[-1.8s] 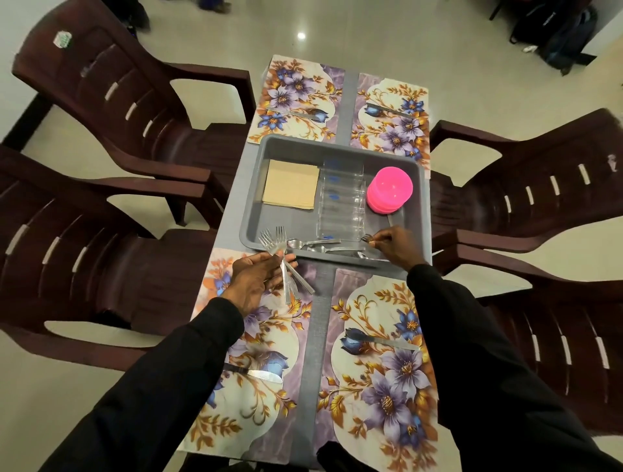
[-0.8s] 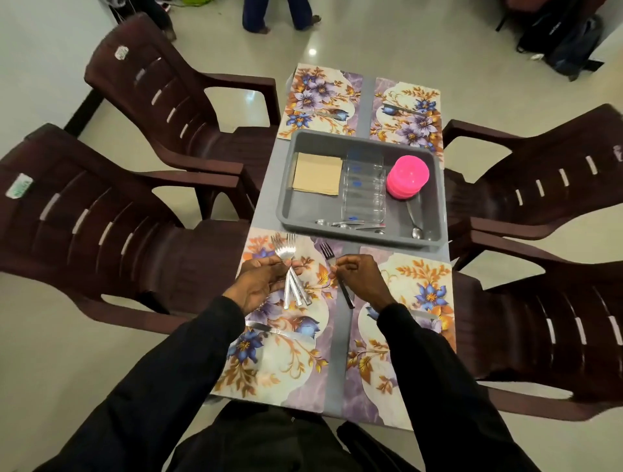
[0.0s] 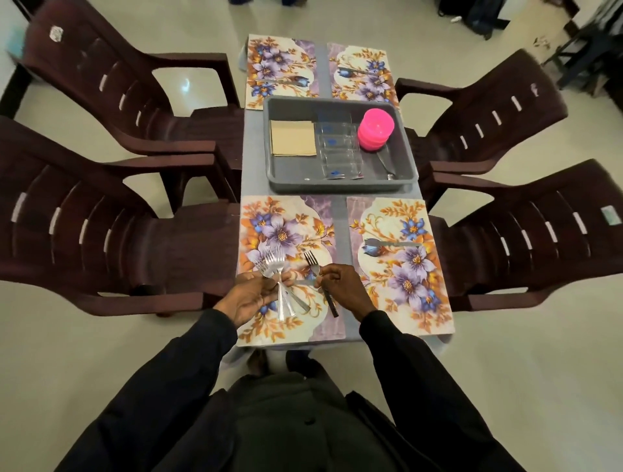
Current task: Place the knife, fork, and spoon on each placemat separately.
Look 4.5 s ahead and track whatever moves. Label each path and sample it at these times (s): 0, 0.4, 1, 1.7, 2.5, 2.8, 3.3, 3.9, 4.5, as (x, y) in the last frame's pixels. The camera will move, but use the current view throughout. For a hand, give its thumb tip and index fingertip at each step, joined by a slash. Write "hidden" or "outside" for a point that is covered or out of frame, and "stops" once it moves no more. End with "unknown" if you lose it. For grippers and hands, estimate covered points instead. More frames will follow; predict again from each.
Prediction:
steel fork: (322, 283) (329, 289) (361, 278) (401, 319) (400, 324) (405, 326) stops
steel fork: (286, 288) (291, 294) (321, 288) (335, 332) (334, 393) (342, 381) (327, 359) (239, 345) (255, 279)
steel fork: (279, 284) (285, 291) (326, 280) (341, 327) (344, 399) (352, 386) (335, 365) (226, 367) (198, 286)
steel fork: (278, 286) (284, 292) (323, 288) (344, 334) (345, 404) (353, 392) (341, 376) (223, 372) (196, 295)
left hand: (276, 284)/(284, 280) (288, 284)/(292, 283) (329, 279)/(329, 271) (344, 326)/(339, 316) (346, 394)/(342, 383) (354, 383)/(348, 370) (339, 366)/(335, 356) (225, 362)/(231, 349) (199, 287)/(207, 279)
right hand: (324, 280)/(319, 279) (329, 285)/(326, 283) (367, 280)/(363, 280) (414, 317)/(412, 321) (410, 325)/(409, 325) (408, 321)/(406, 314) (335, 342)/(333, 345) (239, 331)/(233, 336) (259, 266)/(255, 270)

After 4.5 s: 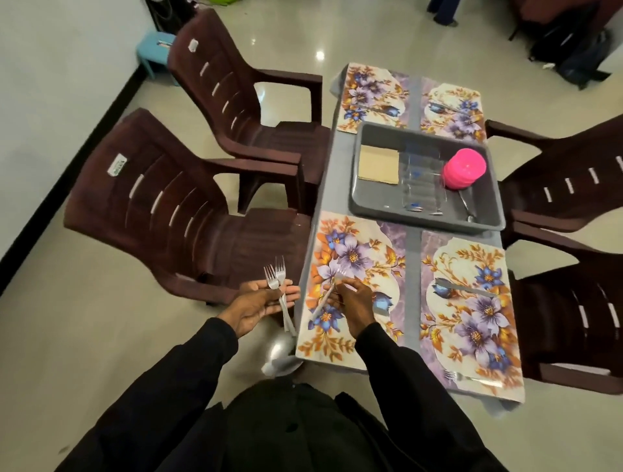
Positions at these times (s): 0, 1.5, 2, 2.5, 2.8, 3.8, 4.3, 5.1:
steel fork: (326, 296) hidden (360, 220) stops
steel fork: (282, 292) (291, 202) (285, 212) (244, 257) (211, 251) (17, 130) (86, 69) outside
steel fork: (279, 300) (288, 205) (282, 215) (231, 262) (178, 247) outside (57, 56) outside
left hand: (285, 293)/(290, 287) (293, 198)/(298, 201) (287, 207)/(293, 211) (240, 254)/(248, 257) (179, 245)/(194, 239) outside (57, 49)/(72, 52) outside

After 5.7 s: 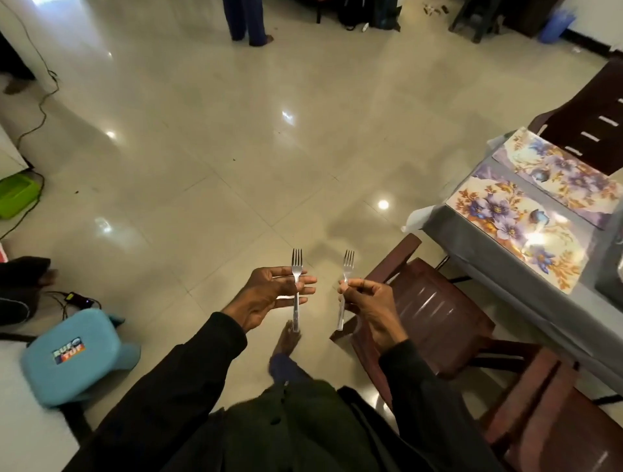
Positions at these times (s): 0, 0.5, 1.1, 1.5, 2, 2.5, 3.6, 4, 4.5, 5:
steel fork: (345, 289) (371, 196) (434, 162) (465, 169) (474, 184) (474, 183) hidden hidden hidden (484, 175)
steel fork: (296, 290) (326, 204) (397, 157) (423, 143) (440, 128) (448, 127) (471, 108) (494, 105) (541, 114) (555, 133)
left hand: (302, 284)/(304, 274) (333, 190)/(336, 189) (405, 136)/(411, 139) (436, 120)/(438, 126) (458, 107)/(458, 113) (466, 105)/(466, 111) (491, 75)/(493, 83) (518, 74)/(517, 82) (564, 79)/(560, 88) (579, 93)/(578, 96)
right hand: (342, 289)/(341, 286) (369, 195)/(369, 195) (432, 160)/(433, 162) (463, 168)/(465, 169) (475, 185)/(473, 185) (475, 187)/(470, 187) (501, 120)/(497, 121) (528, 86)/(521, 93) (588, 93)/(579, 93) (586, 102)/(586, 108)

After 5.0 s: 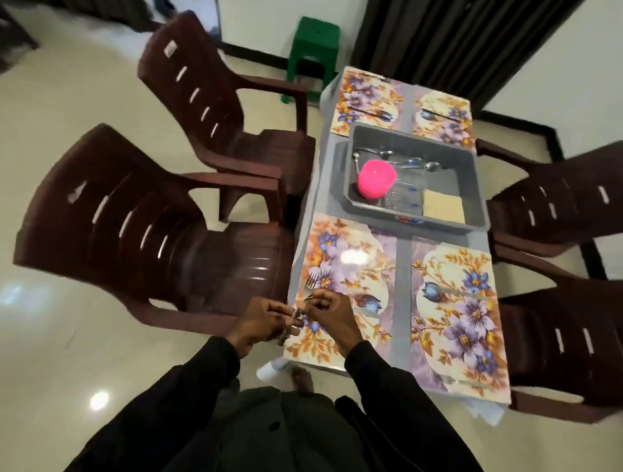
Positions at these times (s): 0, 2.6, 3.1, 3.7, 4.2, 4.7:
steel fork: (298, 309) (359, 230) stops
left hand: (295, 324)/(297, 321) (244, 213)/(249, 215) (243, 222)/(250, 224) (251, 226)/(260, 227) (313, 208)/(317, 208) (366, 173)/(368, 173)
right hand: (302, 305)/(308, 300) (341, 241)/(342, 238) (324, 258)/(324, 254) (325, 267)/(326, 266) (381, 243)/(380, 242) (432, 196)/(432, 195)

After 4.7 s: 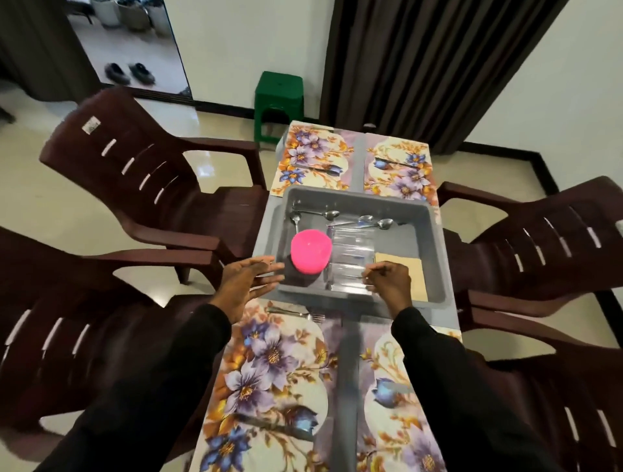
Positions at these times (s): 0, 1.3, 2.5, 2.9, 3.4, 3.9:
bunch of steel spoons: (370, 225) (352, 218) (258, 244) (240, 247) (229, 252) (216, 263)
left hand: (268, 265)/(275, 262) (287, 224)/(289, 223) (262, 238)/(264, 238) (243, 241)/(248, 239) (231, 246)/(234, 242) (216, 259)/(218, 253)
right hand: (367, 275)/(367, 274) (367, 213)/(370, 211) (330, 208)/(340, 211) (337, 198)/(336, 199) (302, 209)/(298, 209) (292, 215)/(297, 213)

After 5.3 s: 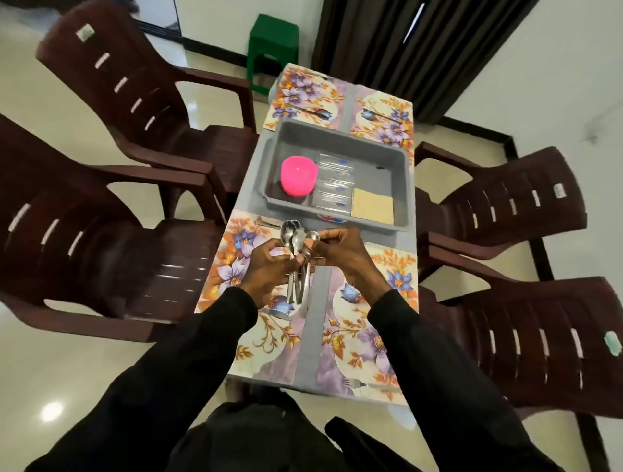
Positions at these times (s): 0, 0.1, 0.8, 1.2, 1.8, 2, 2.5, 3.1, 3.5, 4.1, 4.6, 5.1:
steel spoon: (308, 265) (315, 277) (395, 315) (393, 298) (380, 284) stops
steel spoon: (298, 261) (305, 275) (327, 327) (334, 339) (330, 351) (328, 351) (324, 350) (342, 337) (313, 343) (276, 323) (292, 294) (283, 301)
bunch of steel spoons: (290, 259) (295, 271) (316, 323) (322, 336) (318, 348) (316, 349) (311, 349) (330, 337) (306, 344) (184, 363) (159, 318) (174, 281)
left hand: (305, 260)/(297, 248) (310, 275)/(302, 259) (333, 323)/(320, 315) (338, 335)/(324, 326) (332, 344)/(320, 337) (331, 344)/(317, 337) (326, 344)/(312, 338) (350, 333)/(329, 323) (324, 344)/(305, 331) (204, 358)/(196, 349) (176, 315)/(173, 308) (185, 283)/(186, 277)
right hand: (306, 242)/(307, 241) (316, 253)/(316, 253) (390, 324)/(394, 324) (398, 304)/(393, 299) (386, 289)/(381, 290) (386, 286)/(379, 289) (386, 282)/(382, 283) (351, 319)/(348, 319) (322, 317)/(314, 327) (271, 309)/(266, 317) (294, 305)/(287, 295) (276, 310)/(281, 306)

